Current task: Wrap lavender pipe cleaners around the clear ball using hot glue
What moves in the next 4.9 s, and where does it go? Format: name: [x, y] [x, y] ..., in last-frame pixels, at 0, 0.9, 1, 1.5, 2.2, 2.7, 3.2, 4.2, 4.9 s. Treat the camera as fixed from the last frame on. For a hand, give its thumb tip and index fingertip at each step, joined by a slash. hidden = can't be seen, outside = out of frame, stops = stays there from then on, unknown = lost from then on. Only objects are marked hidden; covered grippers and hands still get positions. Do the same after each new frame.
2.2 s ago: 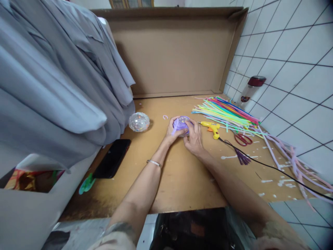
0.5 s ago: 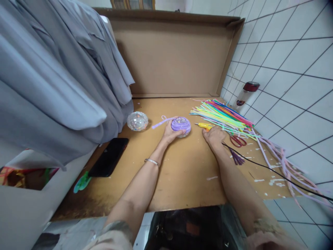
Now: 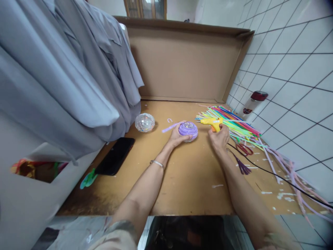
yellow hot glue gun: [213, 122] [204, 112] [203, 112] [202, 113] stops
right hand: [212, 129]/[218, 125] [206, 118]/[208, 111] [206, 118]/[207, 111] [204, 119]/[205, 115] stops

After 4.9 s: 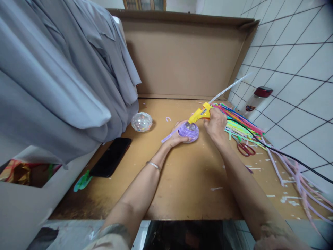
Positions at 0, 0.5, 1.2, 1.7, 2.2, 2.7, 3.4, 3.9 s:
yellow hot glue gun: [201, 113] [202, 113] [214, 124] [214, 129] [220, 138] stops
right hand: [206, 118]/[205, 116] [206, 119]/[205, 116] [212, 129]/[219, 126] [213, 131]/[221, 129] [188, 125]/[185, 124] [195, 125]/[194, 127] [195, 129]/[194, 130] [194, 130]/[192, 131]

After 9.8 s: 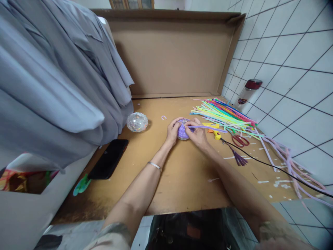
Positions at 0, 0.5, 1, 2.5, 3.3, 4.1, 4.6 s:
left hand: [181, 123]/[183, 119] [181, 123]/[180, 120] [182, 125]/[183, 122] [192, 134]/[187, 120] [192, 134]/[186, 118] [192, 133]/[186, 121] [190, 133]/[184, 120]

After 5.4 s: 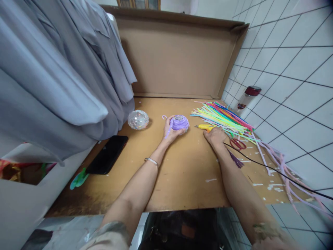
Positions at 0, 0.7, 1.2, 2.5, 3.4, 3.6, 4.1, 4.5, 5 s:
yellow hot glue gun: [207, 128] [205, 104] [199, 111] stops
left hand: [184, 130]/[174, 117] [188, 133]/[179, 118] [187, 134]/[180, 119] [188, 137]/[183, 119] stops
right hand: [206, 131]/[214, 130] [202, 110]/[206, 107] [200, 115]/[202, 107] [201, 116]/[201, 112] stops

